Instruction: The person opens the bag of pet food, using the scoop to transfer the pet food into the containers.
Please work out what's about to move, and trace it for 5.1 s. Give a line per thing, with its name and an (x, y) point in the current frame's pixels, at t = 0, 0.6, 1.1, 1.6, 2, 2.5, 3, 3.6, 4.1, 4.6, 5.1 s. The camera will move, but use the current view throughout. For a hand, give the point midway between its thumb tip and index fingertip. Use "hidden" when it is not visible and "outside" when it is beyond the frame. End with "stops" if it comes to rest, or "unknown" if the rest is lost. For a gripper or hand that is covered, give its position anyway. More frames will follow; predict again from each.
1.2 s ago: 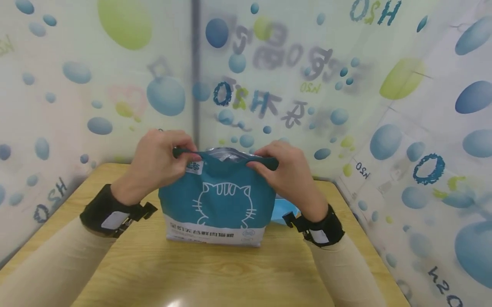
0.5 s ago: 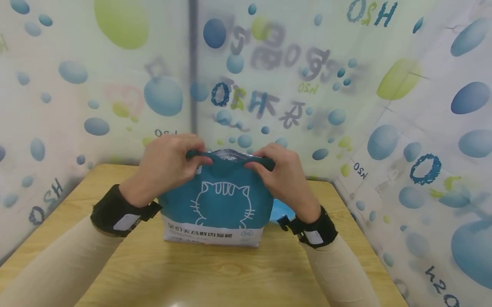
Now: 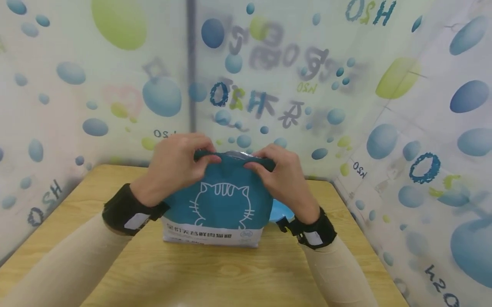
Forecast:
teal pet food bag with cat drawing: (214, 200) (214, 199) (213, 199) (213, 199) (212, 200) (213, 200) (212, 200) (214, 197) (197, 186) (192, 184) (191, 185)
left hand: (213, 159) (222, 158) (230, 159) (237, 160) (235, 161) (223, 160) (214, 160) (187, 149) (163, 132) (146, 133) (132, 144)
right hand: (243, 165) (244, 164) (243, 164) (243, 162) (243, 164) (250, 166) (252, 166) (264, 161) (245, 148) (249, 154) (278, 171)

